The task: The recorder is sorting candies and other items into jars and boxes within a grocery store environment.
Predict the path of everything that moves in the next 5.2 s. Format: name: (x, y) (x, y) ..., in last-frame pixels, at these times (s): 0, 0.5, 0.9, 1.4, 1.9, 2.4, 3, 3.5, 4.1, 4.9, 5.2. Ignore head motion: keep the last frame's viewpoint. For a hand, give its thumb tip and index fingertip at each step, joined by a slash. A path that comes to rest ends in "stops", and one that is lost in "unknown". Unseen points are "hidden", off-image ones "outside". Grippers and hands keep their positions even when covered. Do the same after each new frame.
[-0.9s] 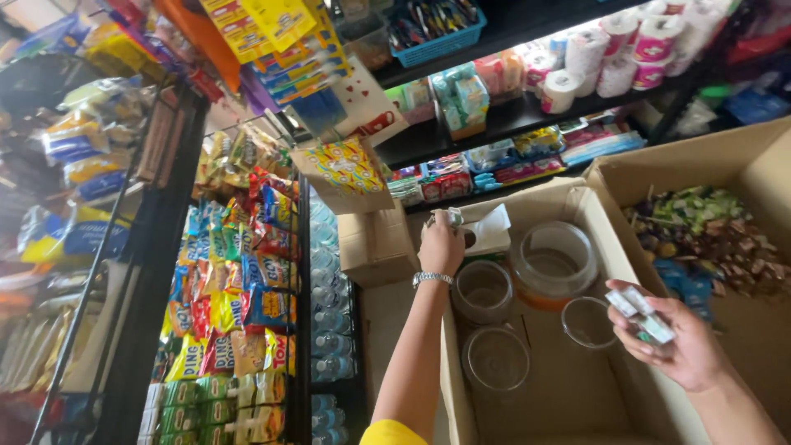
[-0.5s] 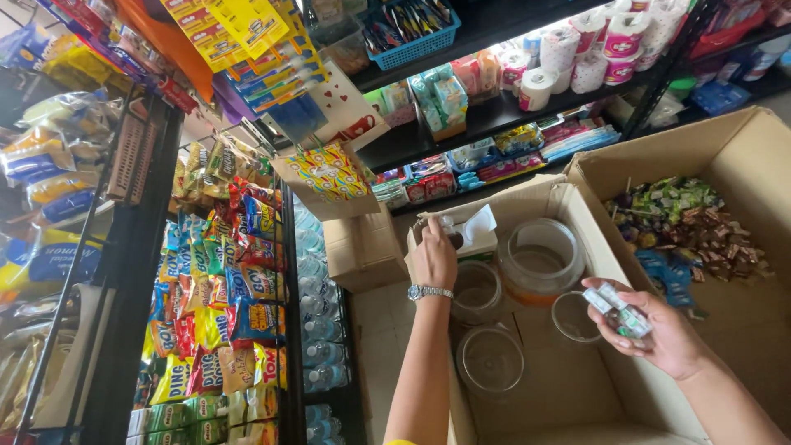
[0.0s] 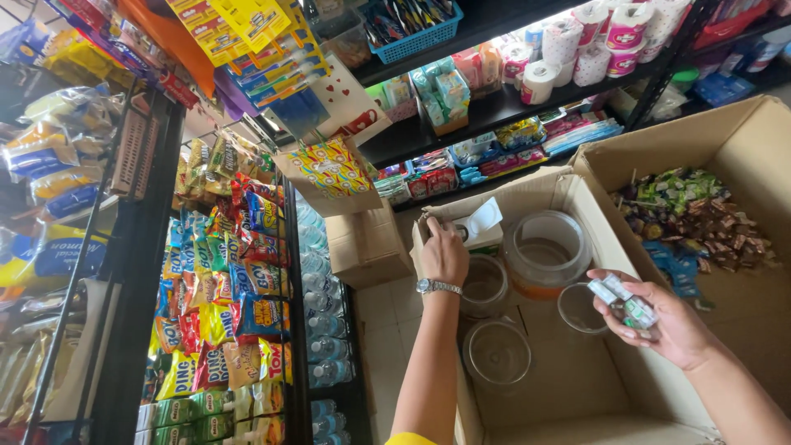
handful of small white-green candy packs: (624, 304) (623, 304) (611, 300) (505, 221) (487, 237) (489, 239) (496, 229) (489, 223) (476, 231) hidden hidden
small white candy pack: (452, 230) (447, 233) (443, 235) (438, 238) hidden hidden hidden hidden hidden hidden hidden
left hand: (449, 237)/(444, 222) (451, 239)/(443, 225) (460, 231)/(454, 222) (396, 226)/(421, 203) (397, 224)/(428, 198) (400, 225)/(432, 202) stops
right hand: (629, 285)/(592, 279) (627, 287)/(589, 280) (611, 280)/(576, 276) (506, 204)/(484, 205) (484, 221)/(471, 219) (479, 221)/(475, 226) (480, 205)/(474, 215) (481, 197)/(467, 211) (471, 218)/(466, 222) (467, 219)/(456, 208) (487, 213)/(496, 193)

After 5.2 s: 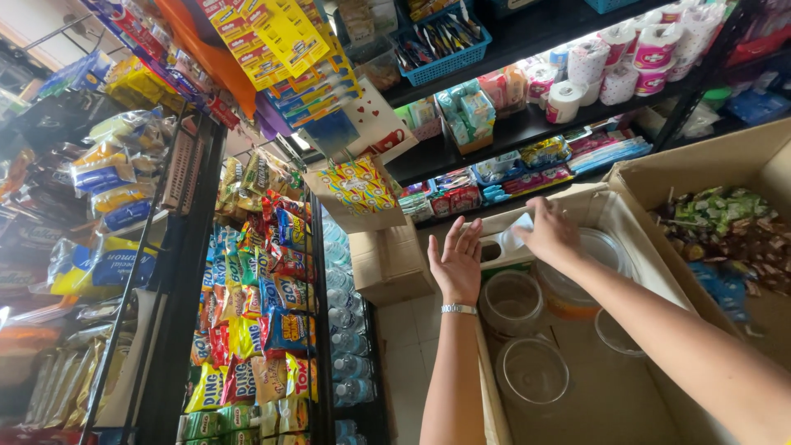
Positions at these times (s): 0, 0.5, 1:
white and green candy box with flap: (507, 248) (534, 239) (531, 243)
right hand: (516, 225)/(524, 204) (566, 220)/(567, 200) (557, 226)/(565, 206)

